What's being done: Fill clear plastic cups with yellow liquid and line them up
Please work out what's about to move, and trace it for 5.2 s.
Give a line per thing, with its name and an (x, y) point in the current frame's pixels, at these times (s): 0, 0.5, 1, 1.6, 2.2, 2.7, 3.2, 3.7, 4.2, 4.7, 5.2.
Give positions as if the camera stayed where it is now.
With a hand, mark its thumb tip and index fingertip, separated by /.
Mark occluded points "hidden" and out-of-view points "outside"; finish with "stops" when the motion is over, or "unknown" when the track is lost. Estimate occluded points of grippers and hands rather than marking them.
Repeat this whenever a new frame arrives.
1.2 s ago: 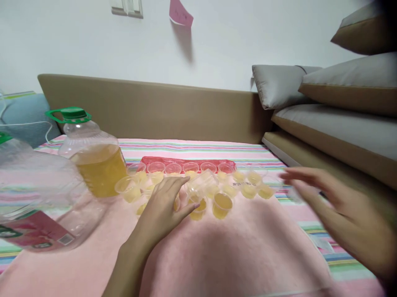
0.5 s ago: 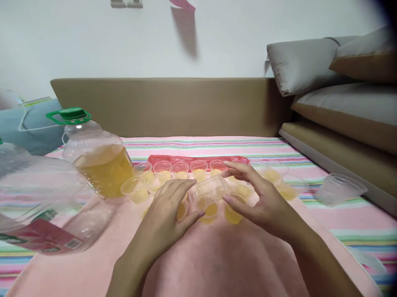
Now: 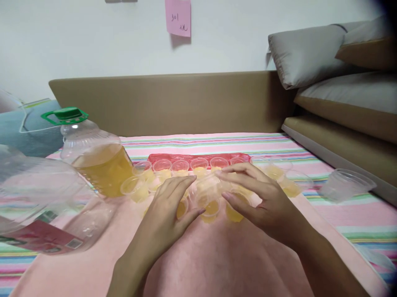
right hand: (226, 192)/(217, 173) (227, 190)/(224, 159) (229, 189)/(245, 143) (230, 188)/(252, 139) (229, 187)/(263, 136) (230, 187)/(263, 136) (230, 188)/(259, 137) (231, 187)/(251, 140) (230, 187)/(247, 141) stops

